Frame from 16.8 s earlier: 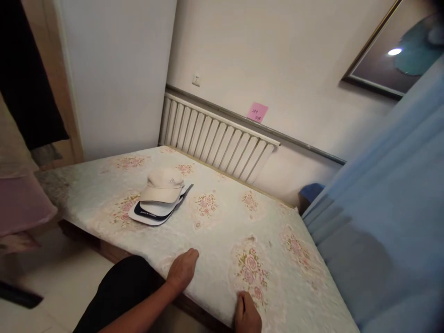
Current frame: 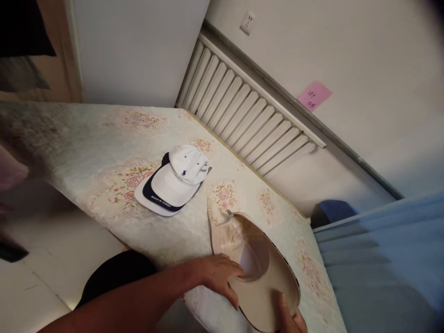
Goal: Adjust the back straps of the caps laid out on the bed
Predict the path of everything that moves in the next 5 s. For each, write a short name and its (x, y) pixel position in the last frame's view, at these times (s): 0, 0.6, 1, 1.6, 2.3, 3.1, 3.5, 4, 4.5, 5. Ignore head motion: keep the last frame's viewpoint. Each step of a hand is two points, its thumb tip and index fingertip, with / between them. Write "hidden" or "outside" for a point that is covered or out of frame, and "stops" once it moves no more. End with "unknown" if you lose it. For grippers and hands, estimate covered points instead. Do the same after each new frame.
beige baseball cap: (253, 264) (249, 250) (244, 249) (249, 252) (256, 280) (253, 253) (251, 255) (254, 259) stops
right hand: (282, 289)/(276, 285) (244, 276)/(249, 274) (251, 271)/(244, 273) (262, 273)/(256, 274) (273, 315)/(261, 306) (275, 285)/(268, 276) (270, 286)/(261, 282) (271, 291)/(262, 285) (268, 303)/(264, 289) (268, 306)/(264, 292)

